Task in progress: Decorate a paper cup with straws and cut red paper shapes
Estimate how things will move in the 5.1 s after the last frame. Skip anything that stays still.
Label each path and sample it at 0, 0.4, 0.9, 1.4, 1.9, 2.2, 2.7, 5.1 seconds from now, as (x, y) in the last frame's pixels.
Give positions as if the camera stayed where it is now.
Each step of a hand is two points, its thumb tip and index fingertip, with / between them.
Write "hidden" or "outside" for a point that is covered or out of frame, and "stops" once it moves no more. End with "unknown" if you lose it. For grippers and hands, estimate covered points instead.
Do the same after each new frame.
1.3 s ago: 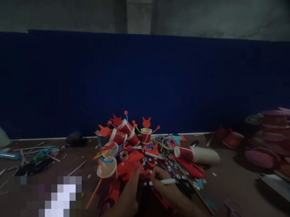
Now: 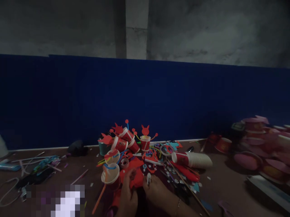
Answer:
white marker pen: (149, 179) (148, 161) (154, 164) (161, 168) (166, 183) (165, 179) (163, 193) (155, 209)
red paper sheet with cutouts: (135, 174) (141, 178) (141, 170) (151, 167) (150, 172) (150, 174) (149, 173) (157, 167)
left hand: (133, 189)/(133, 171) (133, 188)/(136, 176) (133, 185)/(136, 175) (133, 185)/(139, 179) (142, 200)/(144, 195) (142, 202)/(143, 192) (152, 201)/(156, 198) (139, 195)/(144, 195)
right hand: (148, 185)/(143, 184) (147, 168)/(143, 171) unknown

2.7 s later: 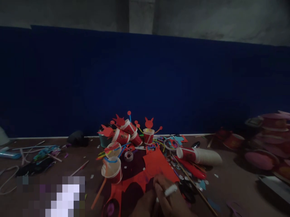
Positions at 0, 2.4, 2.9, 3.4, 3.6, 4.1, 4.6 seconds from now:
white marker pen: (169, 192) (158, 206) (155, 193) (164, 175) (165, 175) (164, 177) (164, 178)
red paper sheet with cutouts: (153, 170) (162, 165) (159, 166) (156, 169) stops
left hand: (155, 197)/(159, 194) (142, 193)/(147, 193) unknown
right hand: (155, 185)/(155, 191) (146, 198)/(141, 197) (150, 189)/(142, 181) (153, 169)/(150, 176) (152, 171)/(154, 177) (153, 173)/(157, 178) (152, 175)/(157, 180)

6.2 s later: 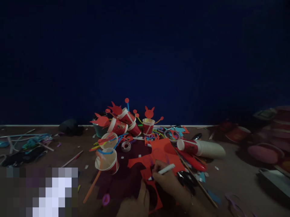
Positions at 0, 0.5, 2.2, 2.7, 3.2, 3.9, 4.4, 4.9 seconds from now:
right hand: (155, 174)/(157, 174) (155, 173)/(158, 174) (155, 165)/(158, 170) (153, 166)/(157, 170) (150, 166)/(155, 170) (150, 169)/(154, 173) (150, 168)/(154, 172) (152, 167)/(156, 170)

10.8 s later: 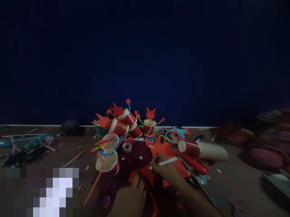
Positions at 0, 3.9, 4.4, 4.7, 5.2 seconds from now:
left hand: (138, 190)/(142, 179) (137, 192)/(143, 179) (137, 191)/(142, 179) (137, 191)/(141, 179) (142, 193)/(149, 179)
right hand: (151, 162)/(156, 165) (151, 163)/(157, 168) (151, 164)/(156, 168) (151, 161)/(156, 165) (155, 153)/(158, 160)

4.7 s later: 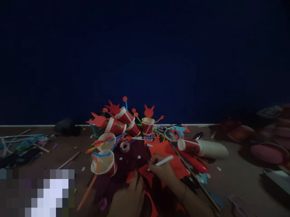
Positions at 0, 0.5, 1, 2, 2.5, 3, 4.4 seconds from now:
left hand: (135, 191)/(139, 178) (140, 193)/(147, 178) (138, 192)/(143, 180) (143, 197)/(142, 183) (143, 193)/(143, 177) (143, 193)/(143, 177) (139, 192)/(143, 177)
right hand: (149, 161)/(155, 165) (153, 153)/(156, 159) (151, 154)/(153, 160) (148, 159)/(153, 162) (147, 161)/(152, 165) (146, 163)/(150, 167) (150, 164)/(154, 166)

